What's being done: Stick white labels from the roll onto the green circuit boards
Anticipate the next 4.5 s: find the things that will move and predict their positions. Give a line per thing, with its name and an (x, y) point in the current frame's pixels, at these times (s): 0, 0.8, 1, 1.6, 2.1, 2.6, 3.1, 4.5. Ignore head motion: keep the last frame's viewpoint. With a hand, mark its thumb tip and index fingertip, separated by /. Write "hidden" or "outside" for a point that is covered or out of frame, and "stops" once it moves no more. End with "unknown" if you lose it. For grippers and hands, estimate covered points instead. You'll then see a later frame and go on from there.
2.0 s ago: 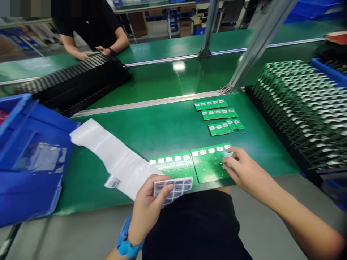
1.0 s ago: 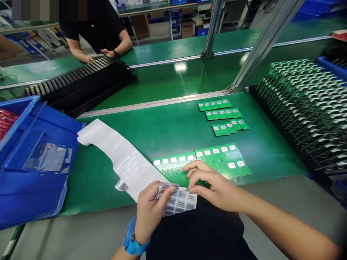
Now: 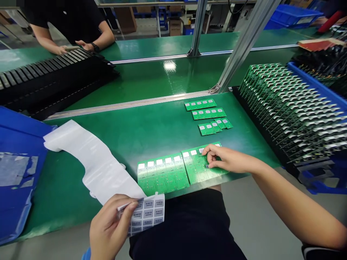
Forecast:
long white label strip: (145, 213) (151, 210) (156, 208) (155, 212) (143, 210) (132, 214) (146, 216) (134, 220)
left hand: (135, 203)/(138, 206) (140, 200)/(147, 203) (145, 198)/(150, 191) (152, 197)/(156, 202) (129, 196)/(132, 187) (128, 204)/(122, 193) (143, 207)/(141, 201) (127, 205)/(130, 210)
right hand: (208, 165)/(204, 158) (199, 167)/(204, 172) (200, 167)/(204, 172) (160, 198)/(158, 195) (193, 169)/(197, 173) (191, 168)/(190, 166) (183, 176)/(180, 179) (170, 176)/(174, 181)

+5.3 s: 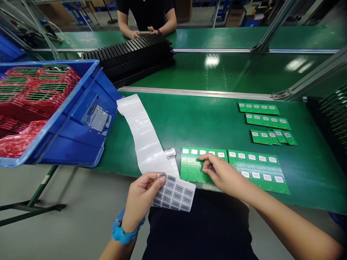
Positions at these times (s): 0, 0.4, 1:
long white label strip: (173, 193) (185, 195) (172, 192)
left hand: (164, 178)/(164, 176) (177, 178)/(180, 180) (160, 174)/(157, 186)
right hand: (206, 169)/(199, 161) (203, 170)/(198, 164) (196, 167)/(199, 174)

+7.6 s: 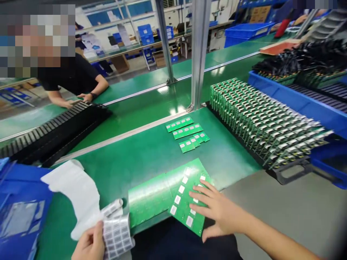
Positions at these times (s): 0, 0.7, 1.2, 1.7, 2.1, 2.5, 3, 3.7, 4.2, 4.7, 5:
long white label strip: (117, 235) (117, 238) (116, 238) (116, 238) (115, 238) (108, 239) (93, 255) outside outside (107, 253) (114, 245)
green circuit board panel: (190, 204) (190, 182) (183, 181) (182, 128) (180, 129) (183, 128) stops
green circuit board panel: (201, 180) (192, 183) (184, 182) (184, 129) (182, 130) hidden hidden hidden hidden hidden hidden
right hand: (203, 231)/(192, 208) (187, 202)/(176, 194) (191, 203)/(187, 179) (185, 139)/(178, 121) (182, 138)/(175, 124) (113, 221)/(110, 210) (95, 241)/(99, 240) (114, 200)/(121, 199) (127, 198)/(131, 197) (134, 192)/(130, 188) (123, 204)/(122, 204)

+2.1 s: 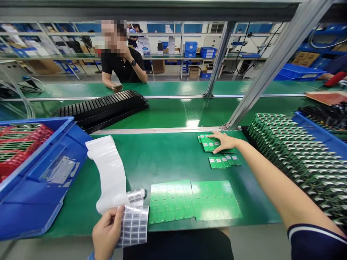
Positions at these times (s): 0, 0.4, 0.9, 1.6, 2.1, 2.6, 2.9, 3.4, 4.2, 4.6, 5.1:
long white label strip: (133, 225) (137, 224) (126, 234) (125, 243) (127, 242) (135, 239) (143, 233) (144, 235) (146, 233) (147, 229) (146, 229)
left hand: (123, 208)/(122, 216) (121, 210)/(122, 222) (123, 217)/(128, 216) (124, 222)/(126, 227) (125, 228)/(130, 228) (126, 224)/(135, 222) (135, 217)/(141, 221) (139, 218)/(143, 222) (138, 221)/(141, 210) (145, 218)/(145, 205) (145, 215)/(149, 210)
right hand: (215, 153)/(209, 136) (153, 209)/(149, 197) (130, 221)/(134, 222) (146, 188)/(151, 190) (152, 191)/(155, 191) (160, 187)/(157, 181) (153, 195)/(152, 195) (144, 213)/(144, 217) (173, 186)/(172, 184) (178, 187)/(174, 184) (153, 216)/(156, 221)

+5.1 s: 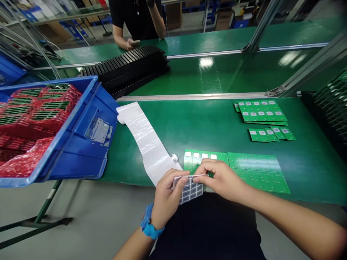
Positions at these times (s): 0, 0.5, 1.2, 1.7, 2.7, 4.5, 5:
long white label strip: (188, 188) (192, 189) (198, 194) (198, 190) (197, 185) (168, 75) (233, 148)
left hand: (185, 176)/(188, 173) (184, 174)/(184, 182) (197, 179)/(199, 181) (191, 178)/(194, 172) (188, 166)/(185, 166) (143, 30)/(141, 18) (235, 144)/(237, 141)
right hand: (194, 179)/(197, 182) (210, 166)/(209, 169) (231, 153)/(227, 149) (237, 157)/(229, 150) (248, 154)/(249, 158) unknown

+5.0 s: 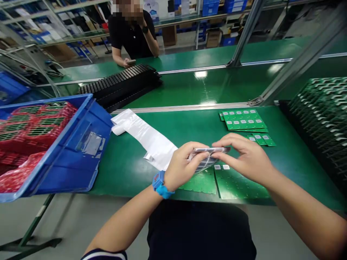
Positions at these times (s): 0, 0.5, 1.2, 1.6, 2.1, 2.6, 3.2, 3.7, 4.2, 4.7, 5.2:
long white label strip: (206, 157) (207, 170) (204, 181) (203, 184) (209, 187) (215, 190) (205, 192) (195, 186) (199, 187) (203, 190) (200, 192)
left hand: (207, 154)/(209, 151) (203, 158)/(206, 160) (199, 166)/(200, 167) (193, 169)/(198, 166) (202, 174)/(200, 186) (211, 179)/(214, 177) (198, 181)/(196, 187) (187, 173)/(180, 158) (200, 184)/(190, 167) (201, 185)/(199, 181) (197, 181)/(196, 186)
right hand: (214, 153)/(211, 147) (216, 167)/(211, 151) (250, 163)/(254, 166) (247, 166)/(249, 166) (262, 170)/(256, 164) (260, 172)/(259, 173) (264, 187)/(269, 194) (267, 192)/(270, 195) (257, 188)/(250, 183) (217, 195)/(215, 184) (208, 189)/(204, 182)

